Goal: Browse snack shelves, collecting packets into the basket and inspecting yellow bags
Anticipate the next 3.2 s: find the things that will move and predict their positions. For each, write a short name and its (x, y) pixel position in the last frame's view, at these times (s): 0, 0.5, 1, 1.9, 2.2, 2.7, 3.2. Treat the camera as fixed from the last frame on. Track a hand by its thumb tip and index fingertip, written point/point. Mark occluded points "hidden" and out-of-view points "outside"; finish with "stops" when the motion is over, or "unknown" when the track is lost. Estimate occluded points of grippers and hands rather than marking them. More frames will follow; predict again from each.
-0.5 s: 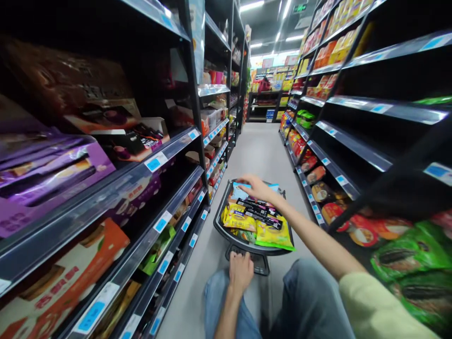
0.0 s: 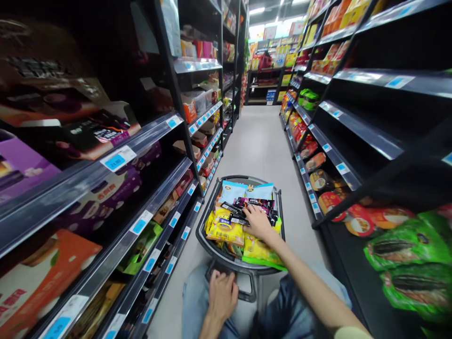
bunch of black and purple stick packets: (234, 213) (234, 213) (234, 213) (250, 233) (243, 226) (224, 209) (228, 211)
black and purple stick packet: hidden hidden (264, 197) (276, 193) (263, 187) (278, 189) (252, 193)
black and purple stick packet: hidden (246, 218) (266, 221) (277, 217) (272, 218) (275, 217) (258, 226)
left hand: (231, 283)/(236, 285) (225, 310)/(232, 311) (235, 290)/(241, 288) (234, 230)/(245, 223) (232, 223)/(238, 218) (230, 216)/(228, 215) (236, 219)/(235, 217)
right hand: (245, 226)/(243, 212) (247, 222)/(246, 223) (259, 211)/(260, 210) (269, 198)/(270, 201) (256, 201)/(258, 200) (264, 198)/(268, 197) (245, 209)/(252, 210)

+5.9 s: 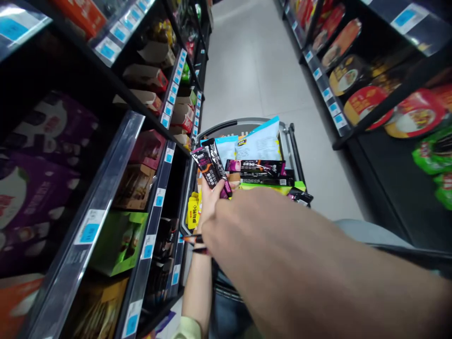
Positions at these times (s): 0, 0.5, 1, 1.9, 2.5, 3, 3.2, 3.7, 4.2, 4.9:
bunch of black and purple stick packets: hidden hidden (207, 166) (188, 176) (192, 175) (185, 181) (179, 184) (191, 174) (185, 174) (186, 176)
black and purple stick packet: hidden hidden (243, 186) (219, 185) (207, 184) (223, 197) (240, 215) (221, 208) (237, 199) (237, 199)
black and purple stick packet: (254, 169) (254, 169) (215, 170) (212, 164) (210, 161) (216, 164) (210, 181) (221, 179) (232, 152) (209, 167)

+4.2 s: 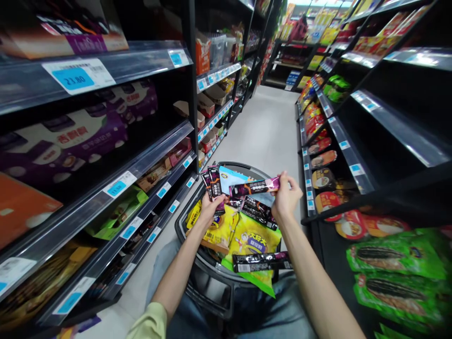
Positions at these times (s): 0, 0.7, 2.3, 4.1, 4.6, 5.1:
bunch of black and purple stick packets: (213, 184) (214, 185) (224, 188) hidden (219, 191) (215, 195)
black and purple stick packet: (254, 187) (228, 188) hidden hidden hidden hidden
right hand: (282, 171)/(276, 179) (228, 207)/(232, 205) unknown

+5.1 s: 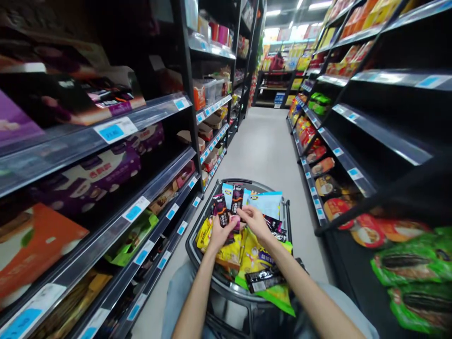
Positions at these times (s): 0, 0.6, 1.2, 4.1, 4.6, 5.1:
bunch of black and purple stick packets: (222, 211) (220, 212) (221, 212) (230, 210) (236, 215) (245, 205)
left hand: (236, 219)/(231, 214) (236, 218)/(229, 214) (237, 219)/(232, 216) (235, 217)/(235, 215) (246, 226)/(244, 219) (241, 223)/(235, 212)
right hand: (236, 208)/(239, 212) (239, 203)/(242, 202) (239, 204)/(248, 195) (142, 109)/(122, 102) (236, 222)/(238, 220) (245, 200)/(255, 206)

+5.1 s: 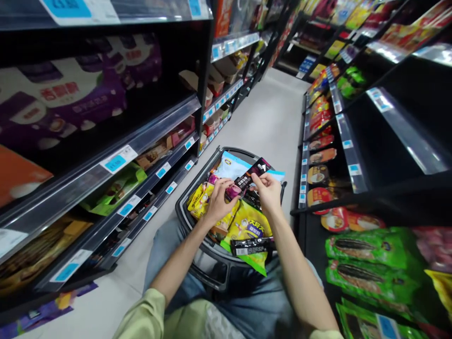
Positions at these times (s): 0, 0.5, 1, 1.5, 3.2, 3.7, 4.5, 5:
bunch of black and purple stick packets: (246, 179) (245, 179) (248, 180) (250, 190) hidden outside hidden hidden
left hand: (237, 195)/(234, 184) (238, 193)/(236, 185) (239, 193)/(237, 184) (245, 205)/(242, 190) unknown
right hand: (251, 173)/(258, 181) (253, 169)/(264, 174) (256, 168)/(261, 180) (260, 171)/(261, 175) unknown

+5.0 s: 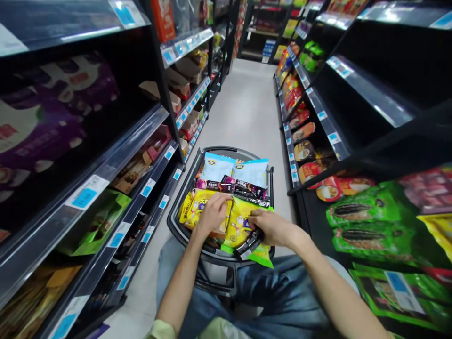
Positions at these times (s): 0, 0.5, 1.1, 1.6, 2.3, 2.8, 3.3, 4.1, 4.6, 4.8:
black and purple stick packet: (250, 244) (241, 173) (222, 190) (212, 189) (208, 182) (198, 184) (226, 193) (213, 183) stops
black and purple stick packet: (244, 189) (244, 189) (244, 189) (244, 189) (244, 189) (236, 181) (240, 184) (224, 179) (231, 178) (231, 178)
left hand: (223, 203)/(234, 200) (217, 196)/(224, 193) (211, 187)/(198, 177) (202, 190)/(197, 180) (212, 191)/(206, 187) (210, 189)/(201, 184) (229, 201)/(223, 196) (227, 195)/(217, 190) (228, 196)/(218, 194) (229, 195)/(219, 194)
right hand: (267, 242)/(255, 232) (250, 183)/(245, 171) (234, 198)/(229, 186) (222, 191)/(220, 183) (240, 167)/(236, 165) (248, 187)/(243, 178) (238, 196)/(235, 183) (224, 185)/(223, 176) (227, 176)/(228, 174) (227, 176)/(227, 174)

